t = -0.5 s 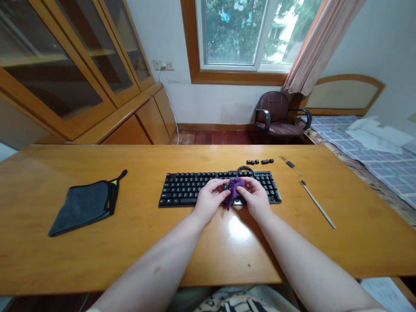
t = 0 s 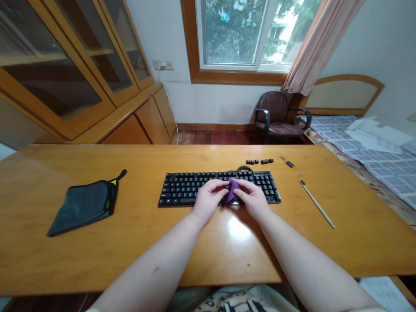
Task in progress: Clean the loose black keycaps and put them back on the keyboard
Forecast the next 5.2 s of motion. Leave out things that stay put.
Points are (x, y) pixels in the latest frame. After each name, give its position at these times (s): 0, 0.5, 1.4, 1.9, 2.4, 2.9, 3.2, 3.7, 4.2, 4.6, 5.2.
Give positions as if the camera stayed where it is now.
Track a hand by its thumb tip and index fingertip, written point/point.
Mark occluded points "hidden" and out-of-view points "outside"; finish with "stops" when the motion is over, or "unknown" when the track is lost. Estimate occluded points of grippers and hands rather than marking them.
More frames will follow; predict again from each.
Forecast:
purple cloth: (232, 192) (232, 197) (234, 193) (233, 191) (234, 196) (235, 196) (241, 196) (241, 194) (246, 193) (245, 195) (243, 196)
black keycap: (228, 187) (229, 189) (227, 186) (228, 188) (228, 189) (229, 191) (232, 183) (231, 193) (236, 196) (235, 199) (234, 201)
left hand: (227, 190)/(228, 184) (228, 193)/(226, 183) (227, 191)/(224, 185) (226, 196)/(229, 191) (227, 195)/(228, 192) (228, 196)/(230, 187) (228, 194)/(228, 181) (230, 198)/(227, 173) (229, 195)/(233, 191) (231, 200)/(235, 195) (233, 206)/(236, 202)
right hand: (234, 190)/(231, 182) (234, 191)/(231, 191) (237, 186)/(233, 183) (231, 193)/(227, 183) (232, 191)/(228, 187) (233, 190)/(230, 187) (241, 187)/(237, 186) (235, 196)/(230, 191) (240, 197)/(239, 194) (239, 201)/(238, 198) (239, 201)/(240, 200)

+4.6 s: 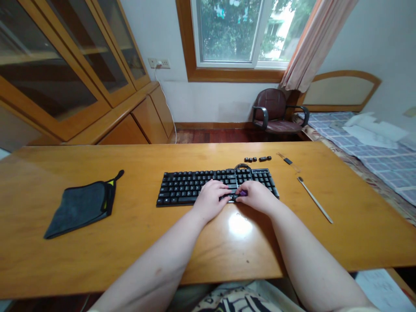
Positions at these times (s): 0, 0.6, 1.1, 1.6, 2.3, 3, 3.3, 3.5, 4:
purple cloth: (243, 192) (241, 194) (252, 182) (259, 178) (252, 171) (244, 163) (240, 194) (238, 192) (237, 189)
black keyboard: (218, 187) (218, 187) (216, 187) (203, 187) (199, 186) stops
black keycap: (246, 159) (246, 159) (246, 159) (246, 159) (245, 160) (234, 160) (231, 190) (229, 189) (228, 184)
left hand: (230, 198)/(233, 193) (232, 204)/(235, 200) (229, 200)/(234, 187) (226, 202)/(225, 179) (223, 200)/(221, 178) (225, 190)/(224, 176) (227, 190)/(231, 185) (228, 189)/(229, 185) (226, 187)/(226, 182)
right hand: (238, 199)/(237, 195) (238, 199)/(238, 198) (245, 181)/(247, 183) (251, 174)/(256, 174) (250, 160)/(251, 157) (234, 164)/(235, 160) (229, 193)/(227, 188) (228, 192)/(226, 187) (237, 187)/(235, 178)

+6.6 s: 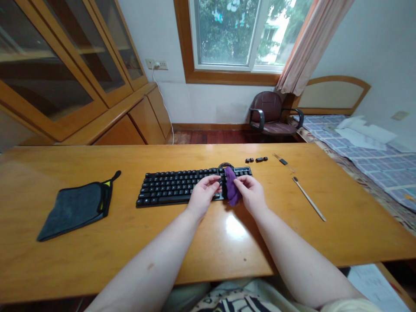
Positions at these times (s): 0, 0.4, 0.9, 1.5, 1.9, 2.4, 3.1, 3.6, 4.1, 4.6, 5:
purple cloth: (232, 188) (226, 192) (223, 195) (224, 196) (226, 191) (224, 196) (224, 196) (225, 197) stops
left hand: (219, 183)/(219, 178) (223, 185)/(222, 183) (225, 187)/(221, 188) (225, 189)/(222, 186) (226, 189)/(223, 183) (225, 189)/(224, 182) (224, 187)/(224, 182) (225, 189)/(224, 183) (224, 188)/(225, 180) (222, 192)/(225, 186) (222, 192)/(225, 186)
right hand: (235, 181)/(235, 183) (226, 191)/(226, 181) (229, 190)/(225, 188) (231, 187)/(228, 189) (232, 186)/(228, 184) (230, 188)/(225, 186) (228, 189)/(225, 183) (229, 187)/(226, 186) (231, 186)/(228, 186) (225, 191)/(225, 184) (228, 186)/(226, 184)

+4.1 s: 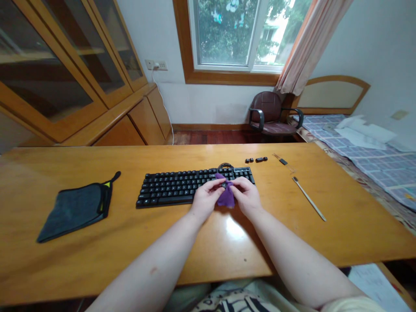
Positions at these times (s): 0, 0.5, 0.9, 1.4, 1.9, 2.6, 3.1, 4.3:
purple cloth: (226, 195) (226, 199) (227, 197) (228, 195) (237, 200) (237, 197) hidden hidden
left hand: (224, 189)/(225, 181) (222, 192)/(225, 186) (222, 192)/(225, 186) (224, 191)/(224, 187) (224, 189)/(218, 179) (220, 190)/(225, 183) (224, 193)/(227, 185) (215, 189)/(222, 187)
right hand: (231, 186)/(228, 186) (225, 192)/(225, 184) (228, 186)/(226, 184) (230, 185)/(229, 184) (237, 187)/(235, 185) (228, 189)/(229, 185) (230, 191)/(227, 188) (227, 196)/(224, 192)

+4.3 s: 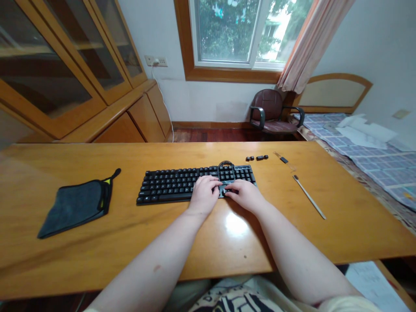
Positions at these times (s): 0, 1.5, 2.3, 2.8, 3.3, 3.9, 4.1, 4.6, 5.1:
purple cloth: hidden hidden hidden hidden (235, 202) (229, 186) (223, 192) (220, 193) (221, 194)
black keycap: (248, 159) (248, 159) (247, 158) (246, 155) (224, 185) (222, 181) (222, 181) (224, 184) (224, 185)
left hand: (216, 187)/(222, 185) (222, 194)/(223, 193) (217, 184)/(221, 184) (218, 185)/(222, 183) (224, 184)/(225, 181) (222, 182)/(221, 178) (222, 182)/(221, 179) (223, 184)/(223, 182) (223, 186)/(225, 182)
right hand: (227, 193)/(224, 190) (227, 193)/(225, 193) (248, 159)/(249, 155) (246, 156)/(246, 155) (228, 188)/(224, 183) (234, 181)/(232, 176) (228, 186)/(225, 179) (227, 187)/(225, 182) (227, 188)/(226, 182)

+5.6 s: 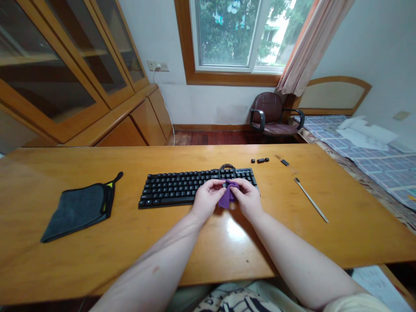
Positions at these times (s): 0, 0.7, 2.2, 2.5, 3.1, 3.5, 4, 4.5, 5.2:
purple cloth: (228, 195) (228, 193) (227, 196) (232, 190) (227, 200) (226, 202) (234, 190) (237, 193) (239, 192)
black keycap: (226, 185) (225, 185) (225, 186) (225, 186) (225, 186) (224, 186) (224, 186) (225, 189) (230, 192)
left hand: (226, 189)/(225, 183) (226, 189)/(224, 181) (227, 192)/(224, 184) (226, 190)/(222, 185) (223, 193)/(226, 189) (222, 194)/(226, 191) (224, 189)/(221, 185) (223, 193)/(224, 183) (227, 199)/(227, 186)
right hand: (232, 187)/(230, 183) (232, 187)/(231, 181) (230, 189)/(229, 186) (237, 182)/(234, 179) (226, 189)/(226, 188) (225, 192)/(225, 188) (238, 183)/(234, 180) (225, 193)/(225, 187) (235, 196)/(232, 192)

